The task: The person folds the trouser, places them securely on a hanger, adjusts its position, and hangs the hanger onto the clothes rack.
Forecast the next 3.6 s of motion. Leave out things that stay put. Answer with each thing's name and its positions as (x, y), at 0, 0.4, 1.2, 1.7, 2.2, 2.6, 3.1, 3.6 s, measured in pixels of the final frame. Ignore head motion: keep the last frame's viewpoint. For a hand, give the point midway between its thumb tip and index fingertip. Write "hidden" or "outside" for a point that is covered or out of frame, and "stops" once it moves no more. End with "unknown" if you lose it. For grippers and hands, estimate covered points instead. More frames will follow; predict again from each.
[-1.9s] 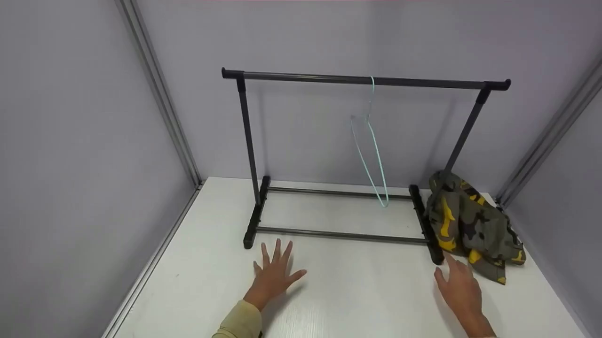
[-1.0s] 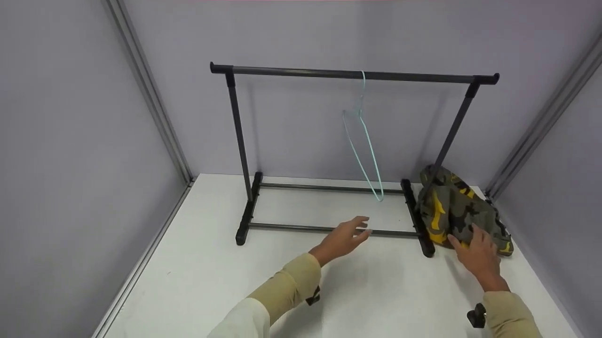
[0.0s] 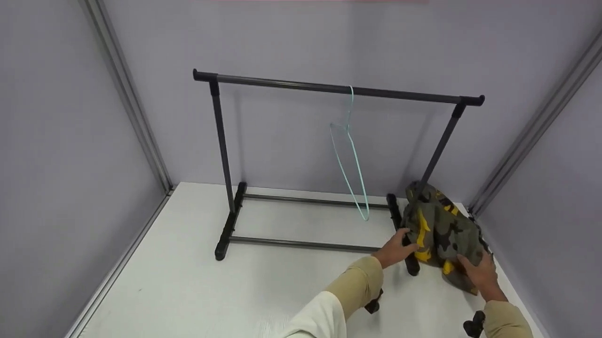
yellow and olive camouflage trousers: (445, 233) (444, 231) (448, 231) (453, 237) (455, 240) (460, 245) (463, 248) (465, 256)
left hand: (415, 238) (424, 243) (430, 238) (436, 249) (429, 240) (434, 249) (433, 252) (438, 261)
right hand: (473, 252) (466, 255) (463, 266) (462, 275) (454, 287) (450, 291) (447, 289) (464, 297)

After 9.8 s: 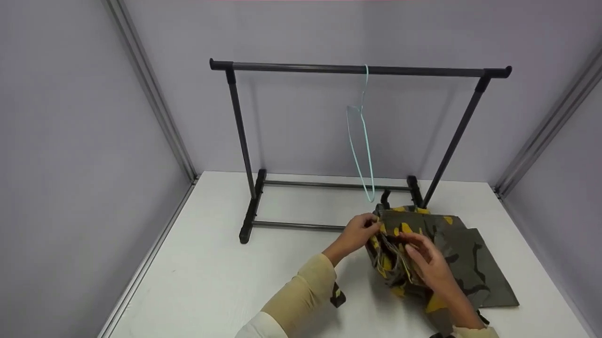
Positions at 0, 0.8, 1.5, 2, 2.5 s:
yellow and olive camouflage trousers: (435, 257) (427, 260) (405, 259) (399, 257) (393, 260)
left hand: (380, 225) (347, 209) (312, 219) (317, 240) (297, 240)
right hand: (404, 242) (395, 262) (415, 266) (426, 270) (437, 273)

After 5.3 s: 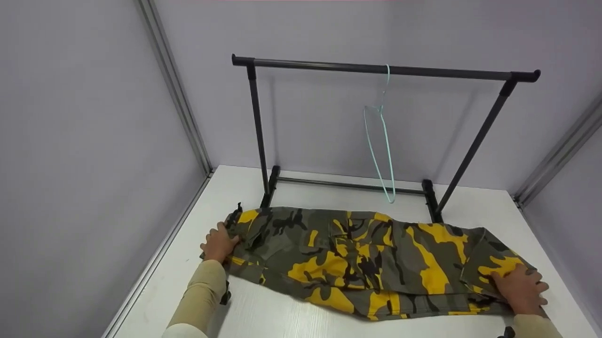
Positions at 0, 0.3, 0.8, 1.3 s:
left hand: (229, 231) (228, 231) (226, 226) (226, 216)
right hand: (502, 270) (513, 276) (513, 277) (538, 257)

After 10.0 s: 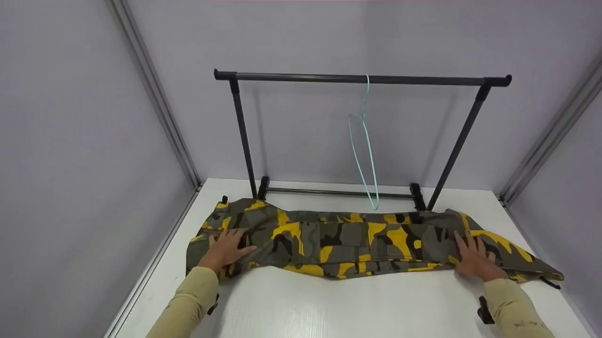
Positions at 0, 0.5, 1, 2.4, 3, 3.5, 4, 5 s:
yellow and olive camouflage trousers: (354, 243) (354, 244) (355, 244) (350, 250) (350, 251) (350, 265) (350, 266) (355, 269)
left hand: (248, 238) (240, 254) (233, 238) (189, 269) (178, 256) (170, 266) (179, 267) (177, 266)
right hand: (456, 249) (471, 259) (490, 247) (520, 295) (528, 291) (551, 296) (541, 290) (543, 279)

